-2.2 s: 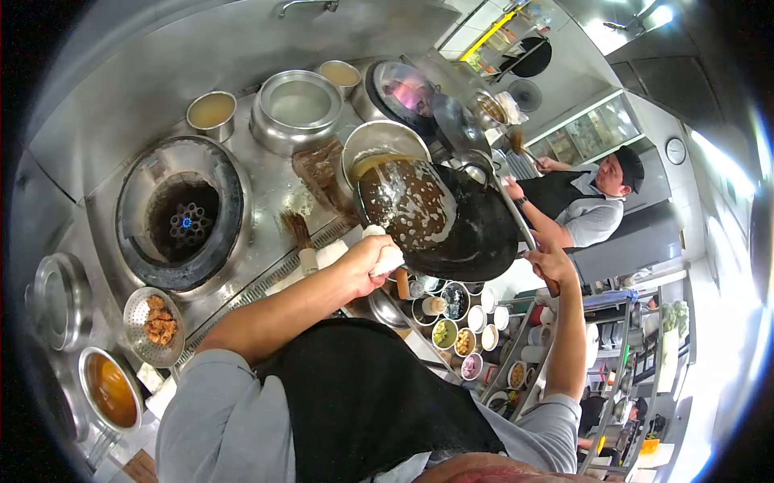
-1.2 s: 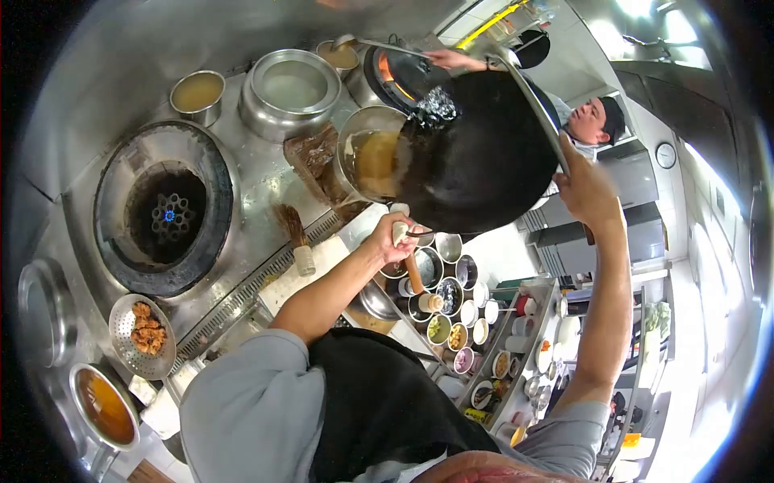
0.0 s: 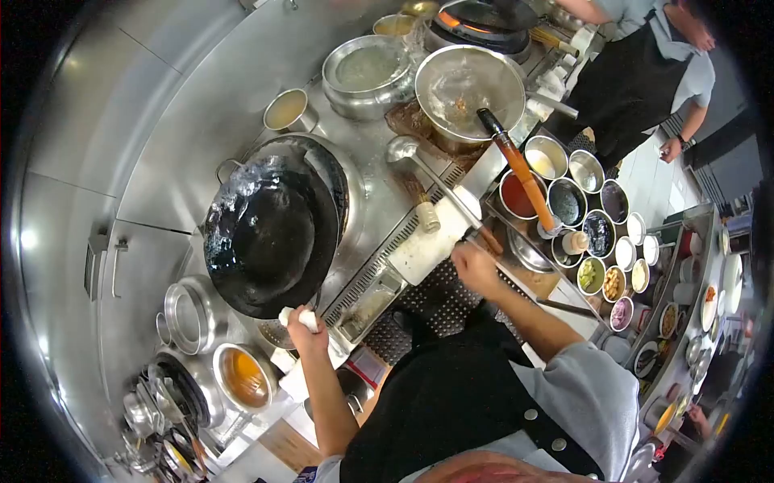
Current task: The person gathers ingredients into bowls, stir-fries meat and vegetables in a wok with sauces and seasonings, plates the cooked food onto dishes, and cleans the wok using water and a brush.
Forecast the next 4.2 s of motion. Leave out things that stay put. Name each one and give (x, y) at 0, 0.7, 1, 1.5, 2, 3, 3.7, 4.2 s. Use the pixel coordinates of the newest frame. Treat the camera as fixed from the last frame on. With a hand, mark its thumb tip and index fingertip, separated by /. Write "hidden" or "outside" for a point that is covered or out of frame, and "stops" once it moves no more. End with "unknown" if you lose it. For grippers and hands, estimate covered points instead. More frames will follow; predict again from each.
black wok: (271, 239) (289, 253) (290, 253) (278, 233) (258, 224) (268, 217) (262, 220) (259, 210)
white cloth: (300, 318) (298, 350) (300, 349) (292, 324) (294, 279) (291, 280) (299, 277) (289, 281)
long steel ladle with wooden grip: (443, 191) (443, 191) (443, 191) (443, 191) (443, 191) (443, 191) (435, 165) (387, 83)
mesh strainer with wooden handle: (470, 93) (470, 93) (470, 93) (470, 93) (431, 63) (469, 95) stops
left hand: (298, 302)/(301, 306) (292, 335)/(300, 337) (291, 335)/(301, 338) (283, 307)/(289, 308) (288, 267)/(290, 269) (283, 265)/(290, 268) (292, 264)/(297, 266) (283, 269)/(285, 271)
right hand: (459, 256)/(453, 241) (435, 251)/(426, 253) (432, 255)/(425, 252) (500, 236)/(496, 225) (510, 191)/(505, 179) (546, 189)/(536, 178) (459, 222)/(466, 210) (375, 100)/(381, 103)

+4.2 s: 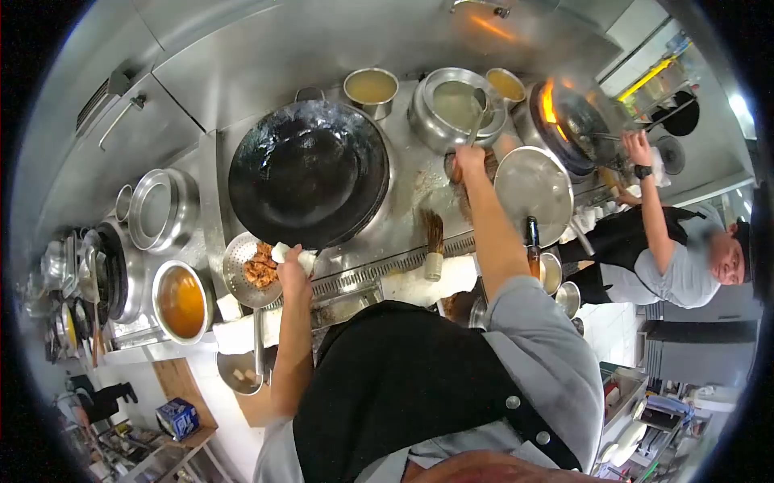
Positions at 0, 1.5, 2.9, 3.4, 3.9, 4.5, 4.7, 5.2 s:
white cloth: (295, 256) (282, 343) (292, 254) (293, 265) (294, 259) (253, 368) (255, 379) (262, 350)
long steel ladle with wooden grip: (473, 133) (444, 142) (388, 239) (473, 138) (446, 153) (452, 209) (461, 234) (460, 239)
bamboo wok brush: (433, 245) (433, 245) (433, 245) (433, 245) (433, 245) (433, 245) (433, 245) (438, 228)
left hand: (297, 242)/(296, 243) (294, 347)/(282, 338) (290, 242)/(292, 240) (297, 252)/(300, 254) (294, 243)/(297, 243) (265, 371)/(253, 360) (267, 380)/(259, 370) (273, 349)/(257, 339)
right hand: (457, 143)/(458, 148) (454, 161)/(442, 157) (404, 298)/(408, 275) (455, 143)/(459, 148) (458, 175)/(451, 173) (448, 260)/(461, 237) (457, 266)/(468, 249) (437, 259)/(451, 234)

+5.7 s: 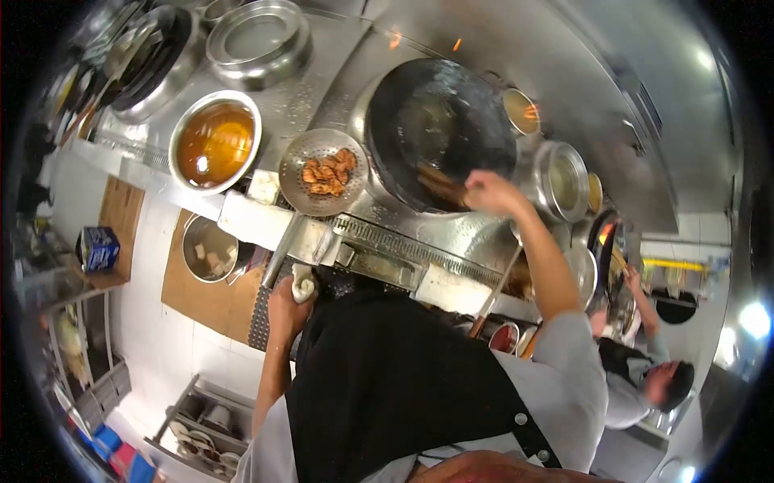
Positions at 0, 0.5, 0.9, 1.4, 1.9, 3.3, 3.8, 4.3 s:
black wok: (440, 133) (440, 133) (440, 133) (438, 131) (438, 133) (462, 143) (453, 135) (445, 136)
white cloth: (302, 285) (312, 283) (408, 206) (388, 188) (380, 181) (392, 171) (400, 193) (393, 180)
bamboo wok brush: (450, 187) (466, 123) (500, 156) (438, 190) (497, 221) (472, 188) (485, 251) (481, 258)
left hand: (314, 290)/(300, 284) (325, 277)/(322, 269) (406, 184)/(414, 200) (395, 164)/(396, 171) (396, 174)/(394, 172) (410, 173)/(398, 154) (414, 181)/(407, 179) (404, 181)/(403, 172)
right hand: (469, 194)/(470, 182) (472, 138)/(476, 137) (511, 168)/(512, 164) (463, 211)/(460, 196) (490, 240)/(502, 233) (484, 219)/(484, 199) (482, 272)/(488, 261) (384, 382)/(389, 381)

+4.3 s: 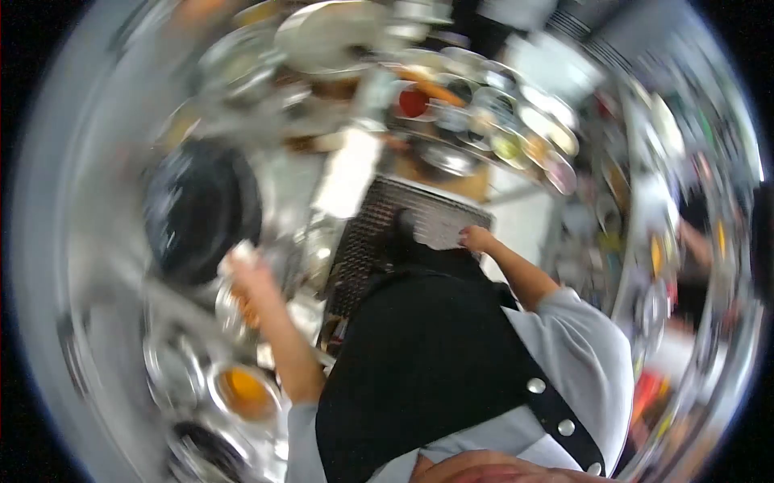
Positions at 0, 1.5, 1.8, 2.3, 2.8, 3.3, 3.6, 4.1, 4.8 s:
black wok: (200, 211) (200, 211) (200, 211) (197, 209) (278, 260) stops
white cloth: (241, 256) (523, 328) (430, 325) (240, 246) (357, 310) (412, 371) (337, 380) (293, 414) (293, 390)
small steel bowl: hidden (620, 345) (586, 290) (511, 178) (289, 229) (127, 254) (238, 267) (267, 206) (217, 242)
perforated steel skimmer: (238, 310) (238, 310) (238, 310) (238, 310) (238, 310) (238, 310) (238, 310) (214, 355) (202, 340)
fried meat pieces: (247, 309) (247, 309) (247, 309) (247, 309) (247, 309) (247, 309) (247, 309) (213, 349) (293, 247)
left hand: (238, 248)/(234, 247) (530, 331)/(525, 320) (430, 315)/(429, 308) (226, 241)/(232, 237) (338, 303)/(339, 300) (391, 374)/(387, 369) (319, 380)/(322, 368) (293, 408)/(287, 401) (305, 383)/(291, 388)
right hand: (459, 241)/(463, 233) (616, 353)/(615, 349) (582, 305)/(576, 300) (520, 198)/(511, 184) (313, 201)/(275, 198) (154, 228)/(76, 256) (259, 239)/(221, 249) (279, 205)/(266, 177) (258, 227)/(208, 212)

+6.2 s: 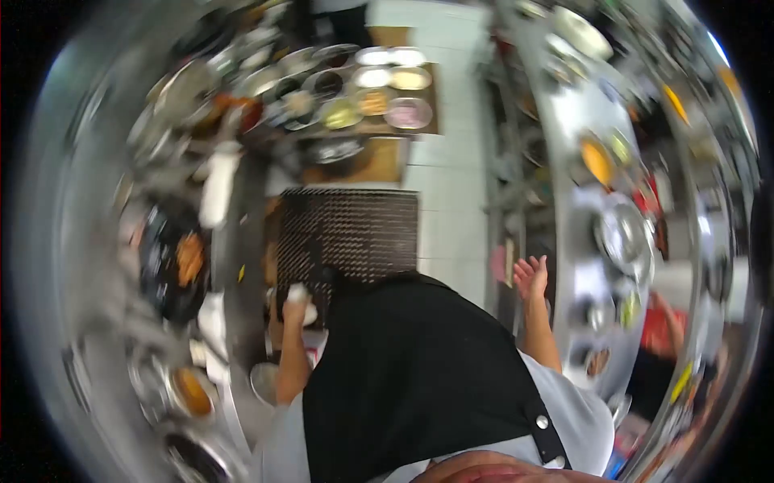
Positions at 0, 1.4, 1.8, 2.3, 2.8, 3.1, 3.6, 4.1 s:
black wok: (173, 260) (125, 249) (131, 247) (130, 252) (130, 252) (136, 255) (130, 253) (129, 249)
white cloth: (299, 298) (155, 278) (158, 265) (155, 276) (153, 281) (165, 287) (156, 281) (156, 276)
long steel ladle with wooden grip: hidden (177, 172) (159, 221) (164, 225) (165, 237) (143, 221) (152, 232) (158, 226)
fried meat pieces: (189, 258) (136, 249) (143, 246) (146, 255) (139, 247) (114, 237) (134, 252) (139, 251)
left hand: (308, 292)/(301, 295) (143, 280)/(149, 273) (151, 263)/(154, 262) (150, 271)/(152, 271) (149, 277)/(151, 277) (157, 277)/(158, 278) (151, 276)/(153, 276) (154, 270)/(154, 270)
right hand: (542, 255)/(528, 255) (185, 190)/(182, 184) (159, 201)/(153, 203) (164, 206)/(154, 209) (165, 222)/(154, 219) (157, 222)/(141, 215) (161, 229)/(146, 224) (166, 213)/(149, 213)

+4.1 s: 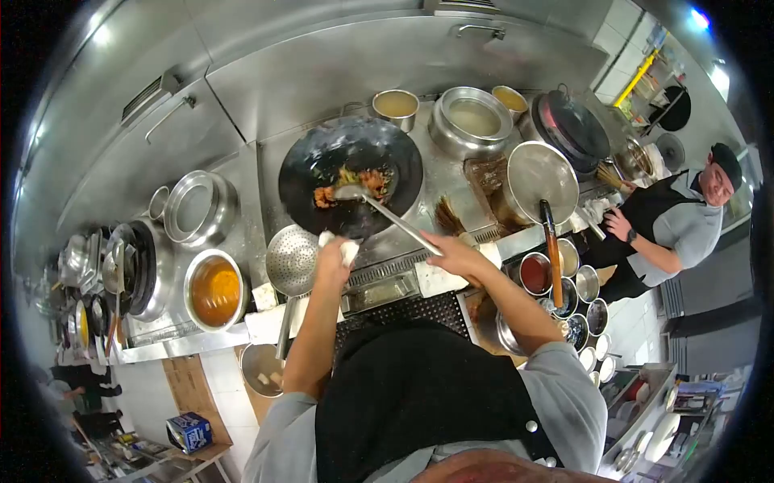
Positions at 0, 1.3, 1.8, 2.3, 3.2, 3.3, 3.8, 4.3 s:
black wok: (351, 178) (457, 403) outside outside outside outside outside outside
white cloth: (340, 246) (381, 410) outside outside outside (336, 480) outside outside
long steel ladle with wooden grip: (399, 225) (455, 470) outside outside outside outside outside outside
fried meat pieces: (352, 188) (496, 413) outside outside outside outside outside outside
left hand: (345, 240)/(346, 240) (394, 412)/(390, 411) outside outside outside outside/(346, 482) outside outside
right hand: (431, 261)/(421, 227) outside/(455, 474) outside outside outside outside outside outside

